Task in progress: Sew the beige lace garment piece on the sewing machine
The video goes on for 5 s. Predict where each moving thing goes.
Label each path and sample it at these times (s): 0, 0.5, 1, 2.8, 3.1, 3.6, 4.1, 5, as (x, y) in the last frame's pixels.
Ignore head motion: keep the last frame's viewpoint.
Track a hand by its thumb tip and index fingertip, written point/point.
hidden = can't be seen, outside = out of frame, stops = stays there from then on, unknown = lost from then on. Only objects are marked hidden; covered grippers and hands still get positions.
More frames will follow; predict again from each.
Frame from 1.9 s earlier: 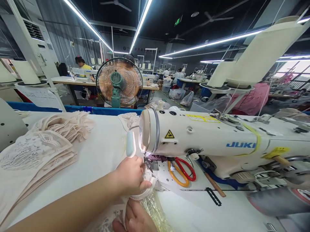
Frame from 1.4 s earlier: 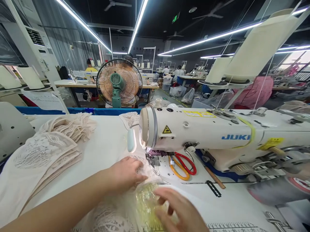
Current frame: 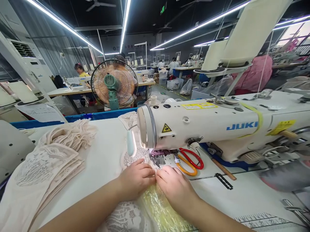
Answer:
beige lace garment piece: (130, 197) (129, 194) (128, 185) (127, 194) (138, 192) (143, 191) (143, 187) (146, 192)
left hand: (151, 184)/(158, 182) (146, 174)/(155, 173) (143, 164)/(150, 161) (147, 173)/(142, 174) (142, 159)/(139, 162) (143, 167)/(146, 167) (144, 161)/(148, 162) (153, 183)/(152, 169)
right hand: (164, 182)/(161, 186) (166, 181)/(156, 176) (165, 182)/(157, 176) (169, 222)/(163, 191) (150, 201)/(148, 211) (164, 192)/(155, 178) (166, 186)/(155, 174) (168, 189)/(157, 175)

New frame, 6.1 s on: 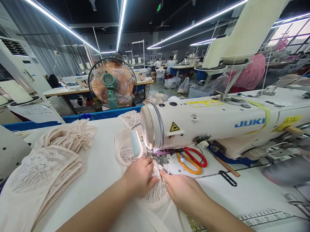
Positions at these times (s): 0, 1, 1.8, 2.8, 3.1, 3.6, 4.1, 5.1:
beige lace garment piece: (151, 190) (151, 184) (149, 173) (149, 170) (146, 167) (153, 173) (151, 170) (147, 163)
left hand: (156, 179)/(154, 166) (154, 213)/(151, 168) (145, 184)/(146, 155) (143, 164)/(145, 153) (160, 213)/(160, 187) (151, 185)/(154, 166) (157, 188)/(155, 166) (169, 228)/(168, 202)
right hand: (172, 184)/(160, 171) (173, 185)/(164, 185) (180, 193)/(159, 166) (183, 214)/(168, 204) unknown

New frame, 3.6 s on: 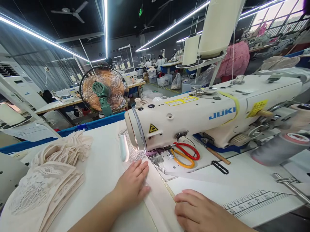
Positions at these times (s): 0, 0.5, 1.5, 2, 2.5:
beige lace garment piece: (148, 174) (146, 172) (142, 165) (141, 162) (136, 154)
left hand: (148, 187)/(149, 167) (154, 188)/(150, 167) (167, 226)/(165, 201) (157, 207)/(164, 190) (152, 193)/(156, 179)
right hand: (183, 221)/(178, 223) (175, 221)/(168, 212) (185, 208)/(174, 206) (172, 191)/(167, 190) (179, 190)/(157, 172)

